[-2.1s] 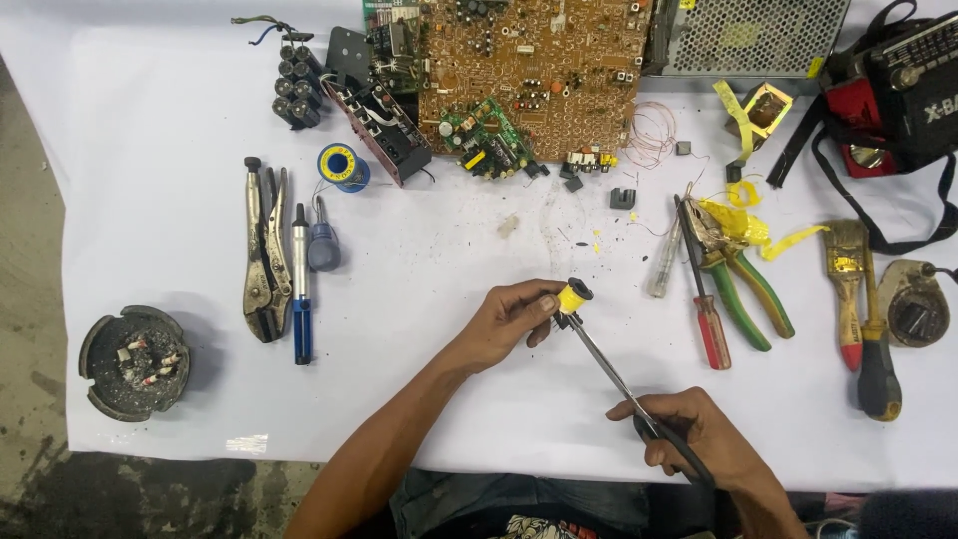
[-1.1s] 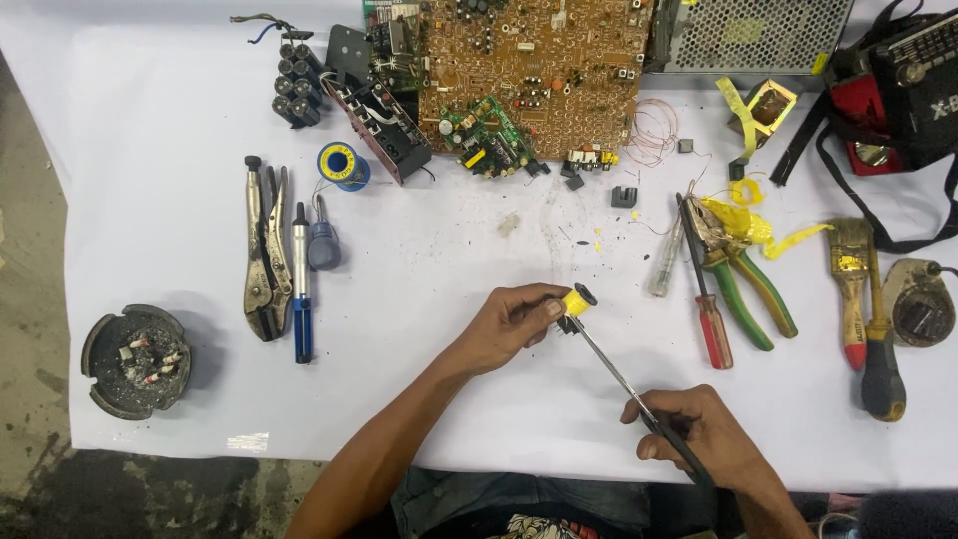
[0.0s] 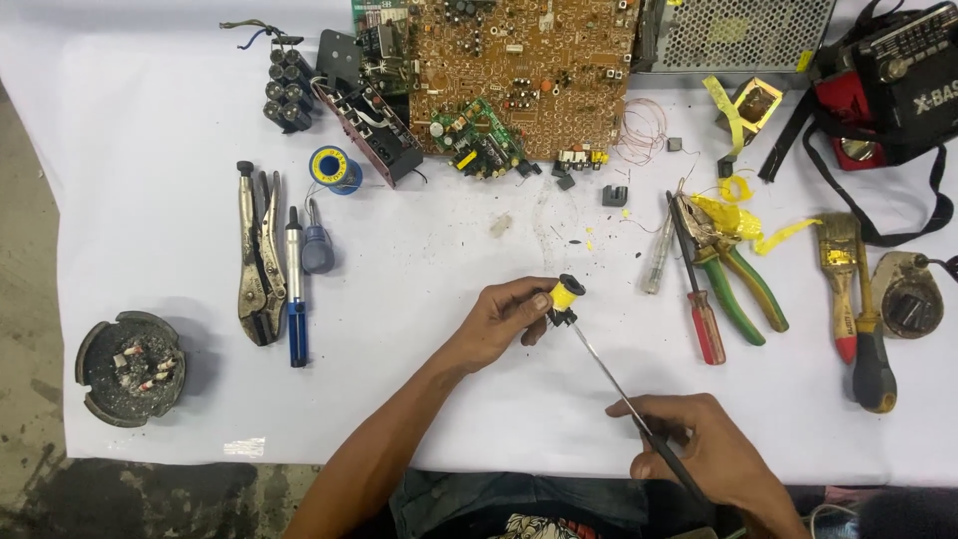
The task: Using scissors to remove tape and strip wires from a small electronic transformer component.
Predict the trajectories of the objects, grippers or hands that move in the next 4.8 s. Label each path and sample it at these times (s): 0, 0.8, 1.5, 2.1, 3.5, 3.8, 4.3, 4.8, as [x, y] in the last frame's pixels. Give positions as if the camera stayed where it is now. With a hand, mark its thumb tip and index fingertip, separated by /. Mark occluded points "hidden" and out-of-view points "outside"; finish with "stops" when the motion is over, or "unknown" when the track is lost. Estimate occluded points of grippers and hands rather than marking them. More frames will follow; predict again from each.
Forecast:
black-handled scissors: [635, 413] [626, 402] [615, 389] [669, 348] [640, 401] [637, 401] [623, 399] [618, 375]
right hand: [627, 467]/[609, 422] [638, 453]/[596, 422] [586, 424]/[615, 377] [628, 382]/[676, 341] [652, 455]/[611, 424] [653, 455]/[608, 422] [595, 443]/[603, 387] [589, 393]/[632, 361]

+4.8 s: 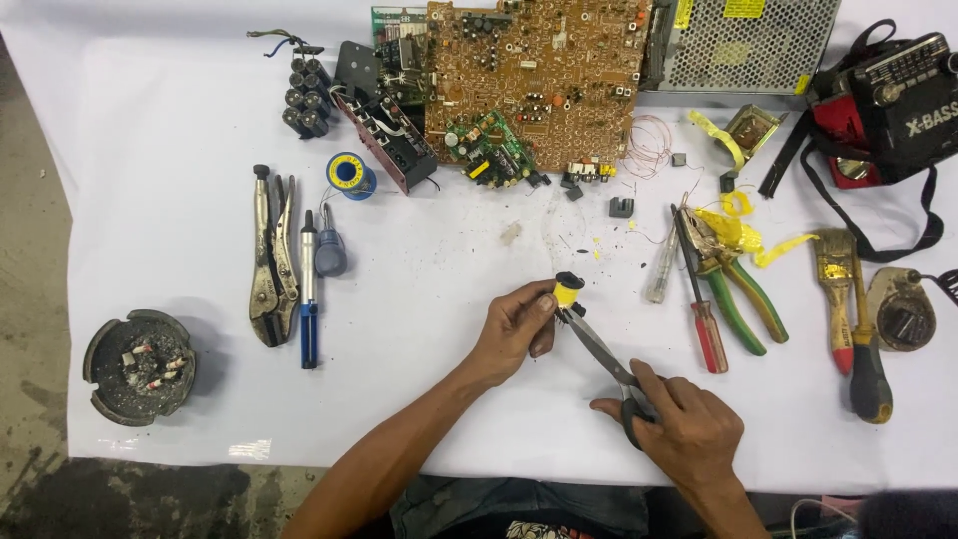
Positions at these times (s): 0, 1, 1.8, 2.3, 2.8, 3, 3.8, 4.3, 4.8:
small transformer with yellow tape: [566, 295] [557, 284] [560, 287] [566, 292] [567, 291] [568, 292] [569, 291] [564, 289] [600, 323]
black-handled scissors: [624, 380] [618, 382] [636, 393] [640, 394] [640, 394] [641, 393] [631, 397] [622, 381] [657, 357]
left hand: [550, 302]/[571, 288] [543, 294]/[559, 277] [543, 293]/[562, 277] [550, 299]/[570, 282] [549, 299]/[569, 282] [550, 300]/[569, 283] [550, 299]/[568, 285] [548, 298]/[564, 281] [586, 330]/[599, 312]
right hand: [595, 397]/[639, 366] [586, 404]/[620, 371] [638, 448]/[617, 412] [644, 443]/[616, 412] [645, 442]/[618, 411] [653, 444]/[617, 413] [606, 435]/[608, 394] [592, 403]/[628, 371] [648, 396]/[630, 376]

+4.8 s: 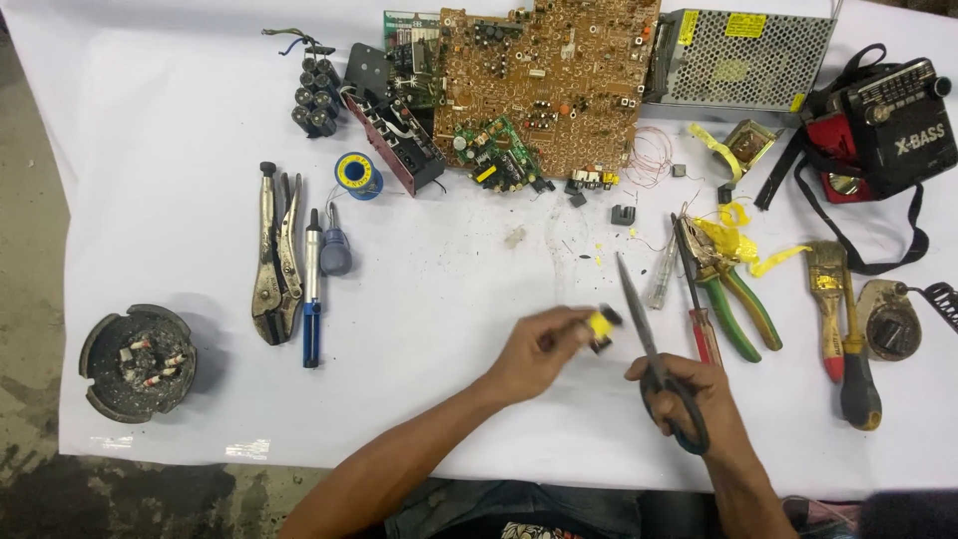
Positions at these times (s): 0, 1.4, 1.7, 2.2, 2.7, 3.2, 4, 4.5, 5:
small transformer with yellow tape: [600, 325] [569, 292] [571, 291] [566, 287] [568, 292] [575, 299] [570, 294] [568, 291] [578, 298]
black-handled scissors: [656, 359] [636, 392] [638, 391] [614, 392] [616, 395] [658, 391] [628, 402] [616, 403] [635, 396]
left hand: [587, 331]/[599, 314] [555, 299]/[574, 284] [555, 297]/[575, 284] [552, 296]/[569, 283] [555, 304]/[569, 283] [562, 305]/[574, 288] [555, 301]/[573, 286] [555, 302]/[572, 284] [561, 307]/[578, 290]
right hand: [647, 397]/[628, 377] [661, 428]/[607, 417] [663, 420]/[609, 415] [619, 427]/[587, 406] [628, 428]/[596, 422] [631, 429]/[647, 406] [638, 441]/[601, 426] [623, 436]/[588, 410] [607, 435]/[613, 396]

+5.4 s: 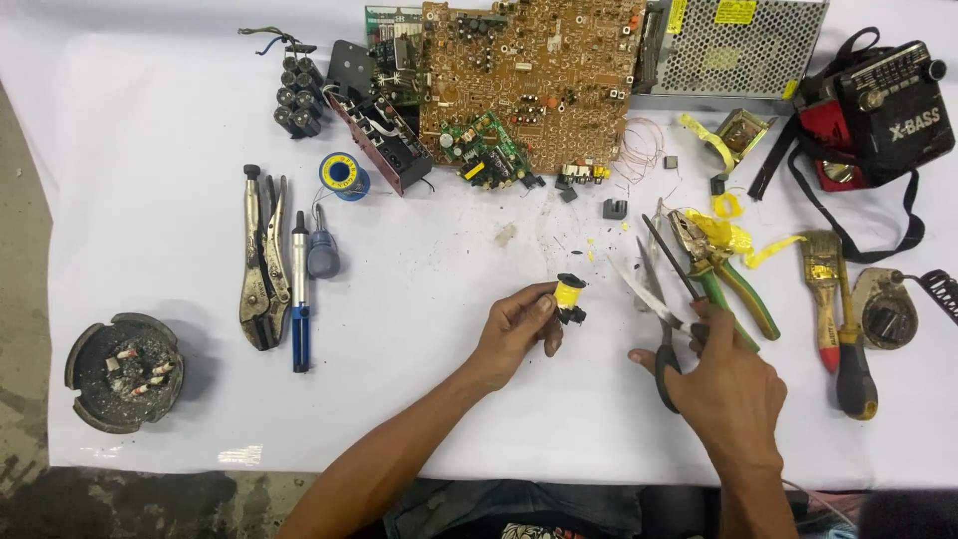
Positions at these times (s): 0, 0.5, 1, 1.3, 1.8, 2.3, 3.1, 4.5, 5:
black-handled scissors: [668, 322] [659, 299] [655, 295] [655, 284] stops
left hand: [547, 303]/[564, 287] [549, 308]/[575, 295] [549, 308]/[574, 294] [555, 309]/[576, 294] stops
right hand: [634, 350]/[701, 312] [631, 331]/[679, 301] [657, 340]/[659, 313] [598, 338]/[595, 323] [594, 330]/[590, 315] [588, 323]/[581, 313] [596, 313]/[588, 315] [581, 327]/[584, 307] [581, 328]/[582, 307]

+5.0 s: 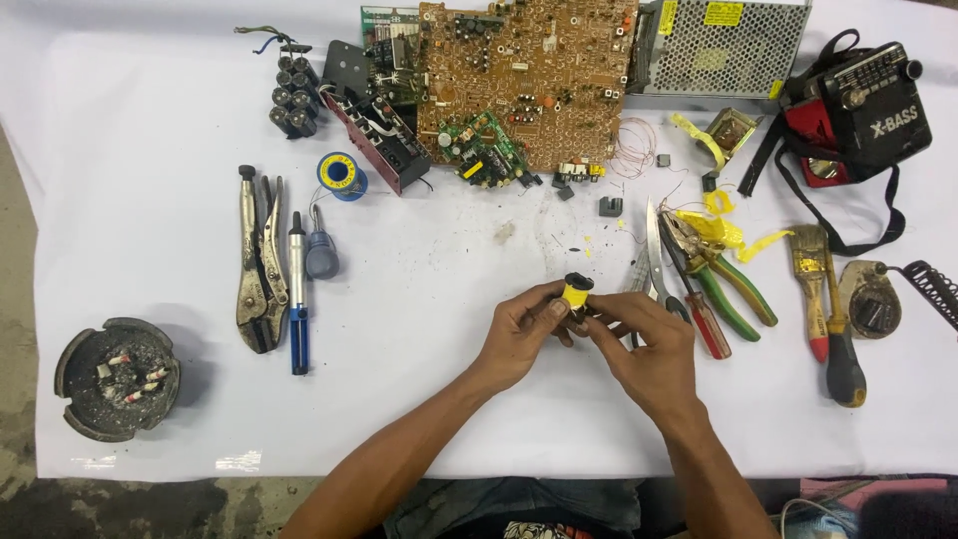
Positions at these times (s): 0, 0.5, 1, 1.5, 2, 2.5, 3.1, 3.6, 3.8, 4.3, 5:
left hand: [563, 303]/[577, 283] [572, 310]/[581, 288] [569, 309]/[587, 293] [581, 323]/[567, 281] [568, 309]/[575, 292] [568, 307]/[575, 289] [586, 337]/[563, 266] [576, 325]/[564, 274] [582, 331]/[565, 272] [561, 308]/[572, 280] [569, 321]/[563, 283]
right hand: [585, 320]/[585, 300] [595, 315]/[599, 303] [607, 307]/[600, 310] [603, 309]/[602, 312] [626, 278]/[620, 266] [581, 300]/[575, 272] [600, 291]/[594, 275] [598, 293]/[595, 282] [598, 293]/[594, 282] [600, 294]/[589, 286] [584, 311]/[585, 299]

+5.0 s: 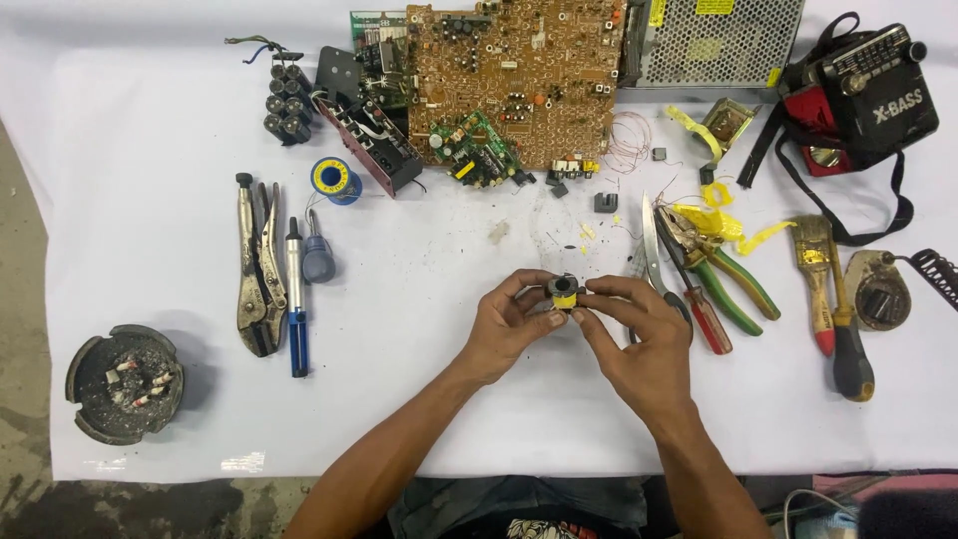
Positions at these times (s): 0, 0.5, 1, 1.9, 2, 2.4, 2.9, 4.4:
left hand: [565, 319]/[558, 280] [571, 325]/[570, 286] [566, 317]/[565, 279] [554, 306]/[555, 273] stops
right hand: [577, 308]/[578, 296] [589, 312]/[592, 304] [581, 311]/[586, 311] [574, 310]/[581, 312] [576, 309]/[580, 314] [567, 307]/[569, 308] [577, 304]/[552, 295] [596, 257]/[586, 257]

